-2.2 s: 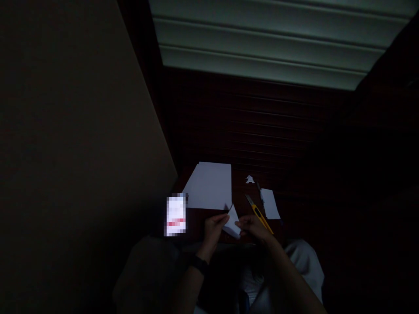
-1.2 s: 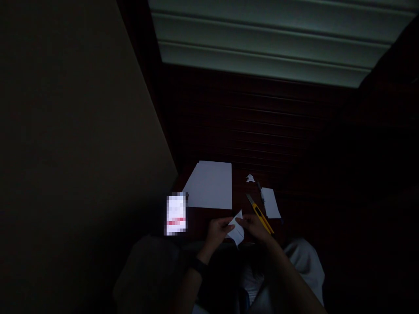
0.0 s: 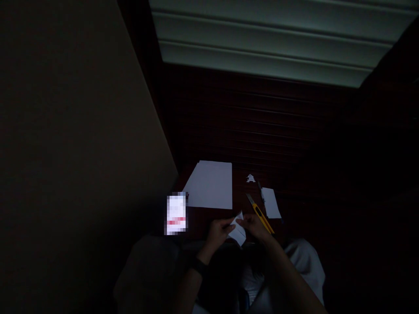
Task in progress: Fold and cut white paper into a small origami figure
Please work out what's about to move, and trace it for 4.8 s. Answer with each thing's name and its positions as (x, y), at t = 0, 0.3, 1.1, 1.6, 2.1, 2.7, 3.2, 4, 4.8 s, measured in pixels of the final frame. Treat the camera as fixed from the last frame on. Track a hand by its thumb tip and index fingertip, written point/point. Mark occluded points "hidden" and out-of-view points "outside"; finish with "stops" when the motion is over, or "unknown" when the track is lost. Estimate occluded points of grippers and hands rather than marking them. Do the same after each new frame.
right hand: (239, 220)/(244, 226) (238, 221)/(244, 226) (241, 214)/(242, 219) (241, 214)/(241, 215) (240, 213)/(241, 214) (242, 212)/(243, 213) (241, 210)/(242, 213) (240, 213)/(241, 217) (236, 220)/(240, 226)

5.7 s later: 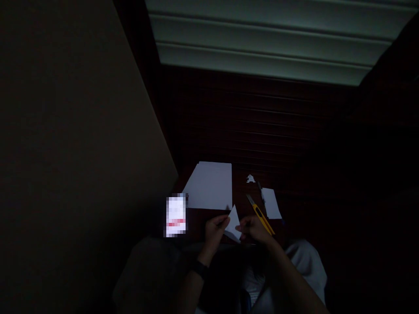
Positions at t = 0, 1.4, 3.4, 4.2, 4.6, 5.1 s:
folded white paper: (233, 225) (231, 234) (234, 233) (233, 232) (229, 230) (234, 235)
right hand: (237, 227)/(239, 230) (242, 233)/(239, 235) (243, 230)/(240, 232) (258, 234)/(252, 240) (251, 227)/(247, 220) (250, 222)/(251, 229)

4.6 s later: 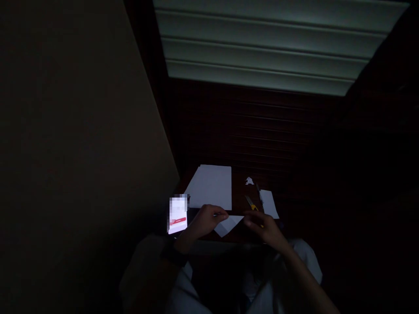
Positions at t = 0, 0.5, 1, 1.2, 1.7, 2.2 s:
folded white paper: (228, 225) (233, 230) (233, 237) (235, 237) (243, 228) (233, 218)
left hand: (227, 216)/(229, 218) (230, 222)/(231, 223) (237, 226)/(238, 228) (237, 227)/(238, 231) (226, 220)/(230, 220) (235, 227)/(240, 208)
right hand: (248, 222)/(244, 216) (247, 218)/(248, 225) (245, 220)/(246, 225) (246, 221)/(247, 226) (254, 214)/(256, 220) (241, 213)/(242, 223)

